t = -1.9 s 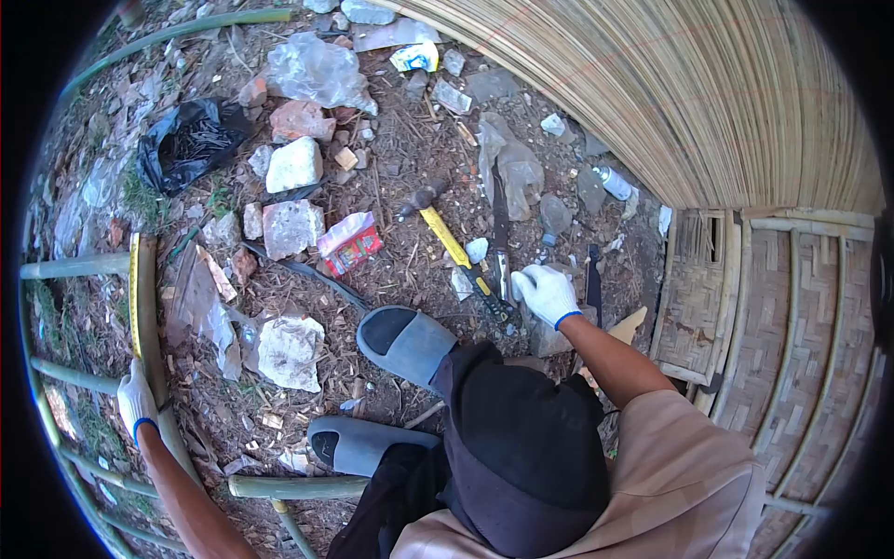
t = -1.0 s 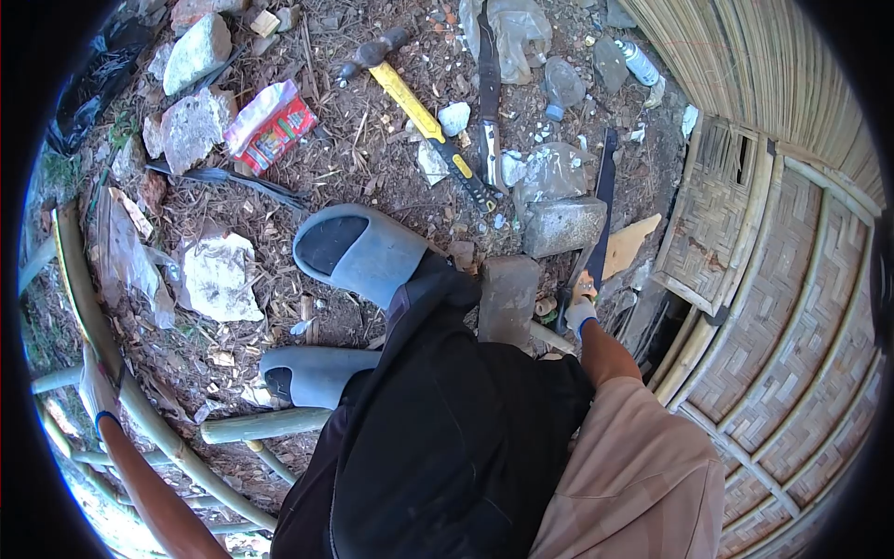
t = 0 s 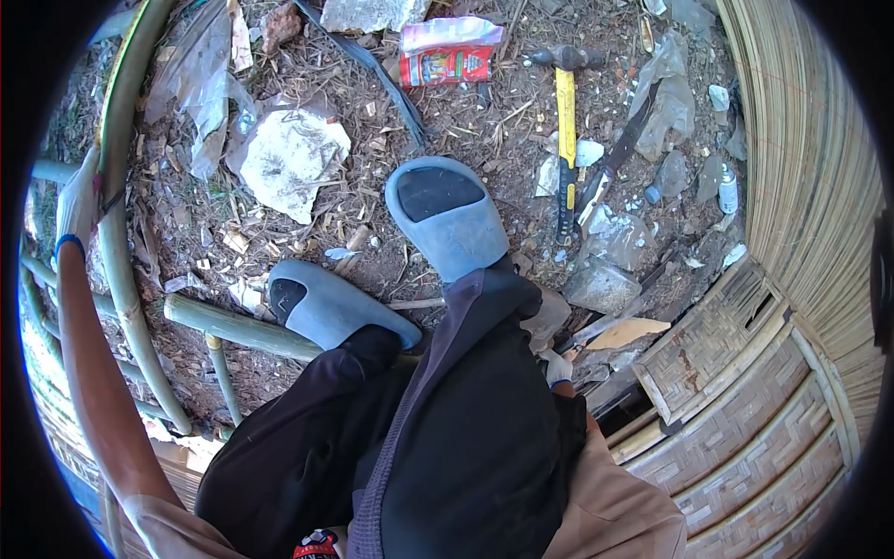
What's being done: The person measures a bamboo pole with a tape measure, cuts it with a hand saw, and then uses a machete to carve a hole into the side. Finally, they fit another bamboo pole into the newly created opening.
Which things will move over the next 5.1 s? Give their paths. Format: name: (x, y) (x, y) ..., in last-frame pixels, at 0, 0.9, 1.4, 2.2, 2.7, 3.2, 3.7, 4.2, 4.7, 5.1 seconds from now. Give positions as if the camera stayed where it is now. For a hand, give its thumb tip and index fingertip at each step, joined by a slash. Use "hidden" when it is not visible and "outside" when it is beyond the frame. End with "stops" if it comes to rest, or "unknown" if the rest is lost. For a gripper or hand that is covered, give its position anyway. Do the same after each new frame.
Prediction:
hand saw with wooden handle: (598, 324) (761, 104) hidden hidden hidden hidden hidden hidden hidden hidden
machete with black handle: (570, 335) (702, 248) outside outside stops
thick green bamboo pole: (116, 259) (106, 277) (105, 264) (108, 272) stops
left hand: (90, 175)/(94, 147) (94, 147)/(101, 167) (87, 156)/(99, 172) (93, 150)/(99, 171) (93, 154)/(99, 173) (94, 158)/(100, 174) (96, 156)/(102, 172) (95, 156)/(99, 171) (95, 156)/(99, 169) (96, 158)/(99, 180)
right hand: (546, 350)/(551, 345) (612, 326)/(642, 322) outside outside (169, 340)/(121, 139) (174, 121)/(222, 86) (160, 129)/(208, 73) (157, 117)/(205, 68) (182, 107)/(203, 75) (122, 117)/(150, 86)

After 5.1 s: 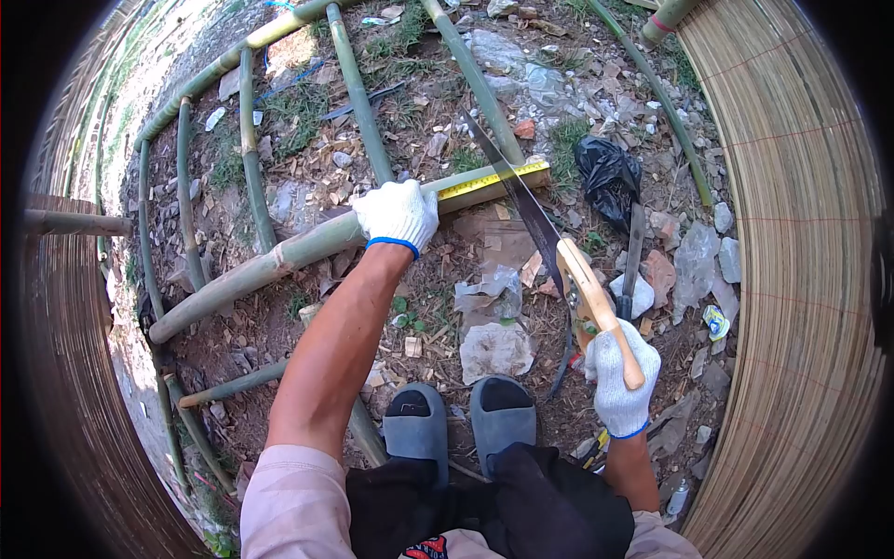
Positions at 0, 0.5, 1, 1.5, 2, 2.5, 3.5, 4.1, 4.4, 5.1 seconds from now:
hand saw with wooden handle: (549, 240) (545, 238) (548, 252) (542, 264) (530, 261) (541, 277) (527, 213) (536, 262) (522, 211) (519, 196)
blue tape measure with yellow tape: (443, 194) (442, 195) (457, 243) (428, 296) stops
thick green bamboo pole: (328, 238) (328, 238) (330, 237) (358, 226) (373, 221) stops
left hand: (432, 200)/(408, 204) (423, 206)/(417, 208) (449, 247)/(430, 246) (486, 216)/(467, 201) (488, 179)/(464, 173) (489, 178)/(465, 172) (477, 205)/(463, 174) stops
right hand: (595, 340)/(595, 334) (605, 323)/(598, 329) (600, 351)/(595, 354) (572, 375)/(574, 364) (574, 397)/(570, 395) (584, 384)/(575, 383) (555, 304)/(554, 300) (575, 368)/(566, 362) (541, 308)/(547, 299) (540, 287)/(541, 281)

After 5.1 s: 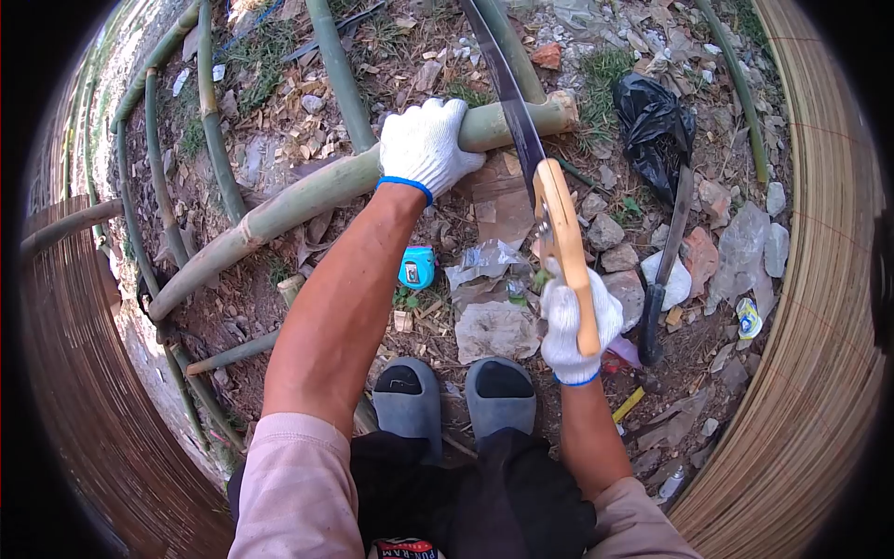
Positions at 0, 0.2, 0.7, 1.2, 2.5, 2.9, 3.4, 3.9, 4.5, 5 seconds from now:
hand saw with wooden handle: (532, 154) (547, 209) (551, 239) (543, 216) (551, 212) (553, 222) (531, 150) (528, 153) (551, 227) (541, 186)
right hand: (550, 287)/(554, 276) (572, 362)/(568, 343) (565, 383)/(566, 370) (558, 368)/(559, 345) (578, 356)/(568, 328) (577, 364)/(565, 344) (547, 271)/(554, 258) (547, 278)/(551, 260) (569, 370)/(568, 351) (559, 325)/(559, 309)

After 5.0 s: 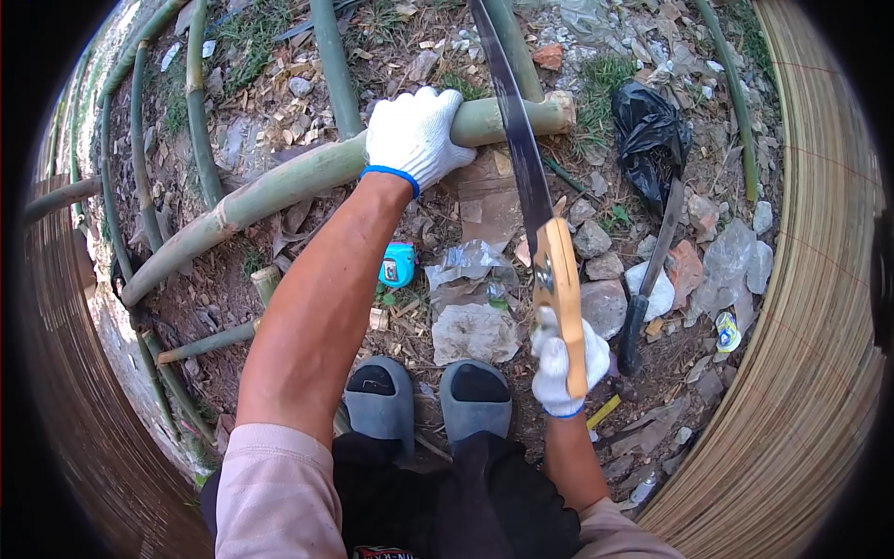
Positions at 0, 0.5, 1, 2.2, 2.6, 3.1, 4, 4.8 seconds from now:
hand saw with wooden handle: (534, 189) (580, 131) (728, 283) (708, 290) stops
machete with black handle: (654, 270) (654, 270) (654, 270) (588, 169) (547, 133) (572, 120) (601, 118) (598, 119)
thick green bamboo pole: (331, 165) (313, 175) (318, 175) (296, 180) (298, 177) (300, 177) stops
left hand: (465, 148)/(452, 107) (471, 162)/(453, 112) (462, 126)/(447, 109) (407, 173)/(399, 126) (405, 169)/(398, 121) unknown
right hand: (543, 333)/(543, 316) (600, 350)/(602, 283) (673, 387)/(693, 382) (582, 214)/(575, 222) (558, 160)/(560, 172) (562, 149)/(568, 166) (593, 137)/(583, 163) (577, 141)/(575, 167)

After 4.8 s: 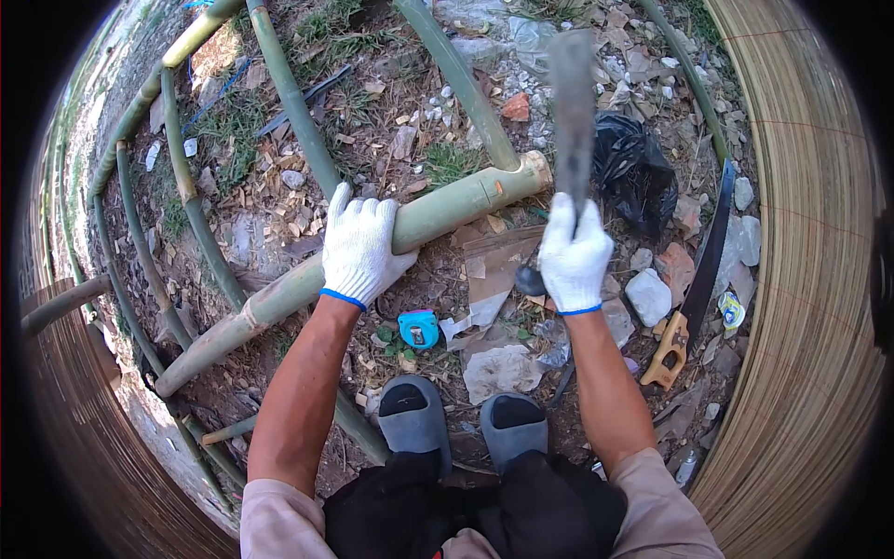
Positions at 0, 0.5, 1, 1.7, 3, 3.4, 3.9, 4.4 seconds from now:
machete with black handle: (571, 168) (517, 194) (578, 168) (507, 198) (524, 188) (502, 210) (613, 177) (502, 209)
right hand: (557, 197)/(559, 218) (522, 218)/(534, 233) (560, 201)/(557, 223) (525, 218)/(534, 233) (520, 220)/(532, 238) (502, 231)/(515, 245) (556, 212)/(553, 232) (502, 235)/(518, 248)

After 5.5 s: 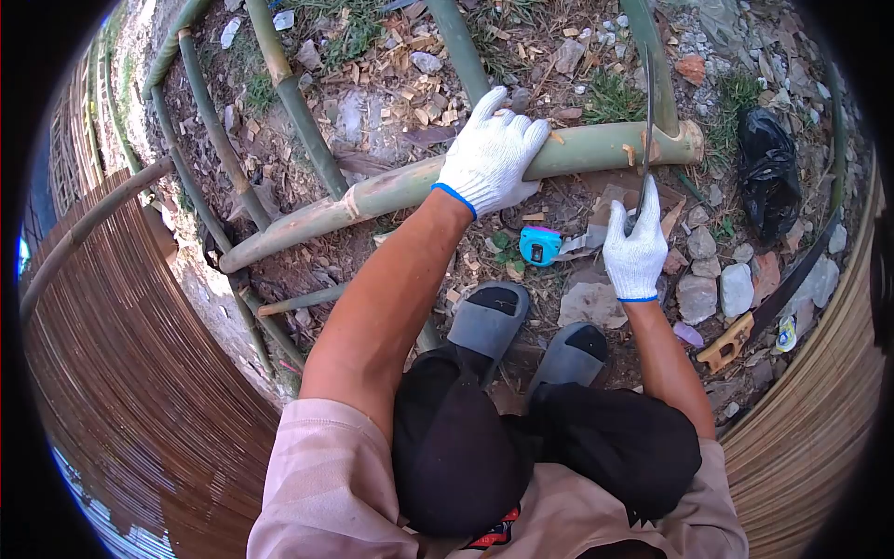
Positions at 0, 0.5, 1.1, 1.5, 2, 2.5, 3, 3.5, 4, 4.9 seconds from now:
machete with black handle: (647, 154) (656, 175) (550, 137) (509, 148) (614, 131) (534, 131) (613, 132) (579, 115) (618, 136) (547, 134)
thick green bamboo pole: (433, 179) (438, 182) (450, 171) (460, 169) (471, 162) (477, 160) (480, 167) (482, 167) (482, 168) (492, 163)
right hand: (618, 208)/(648, 180) (641, 222)/(655, 234) (593, 232)/(612, 243) (595, 232)/(613, 241) (622, 206)/(634, 211) (596, 232)/(615, 240) (616, 210)/(624, 218) (607, 231)/(625, 242) (615, 216)/(620, 220) (604, 232)/(615, 232)

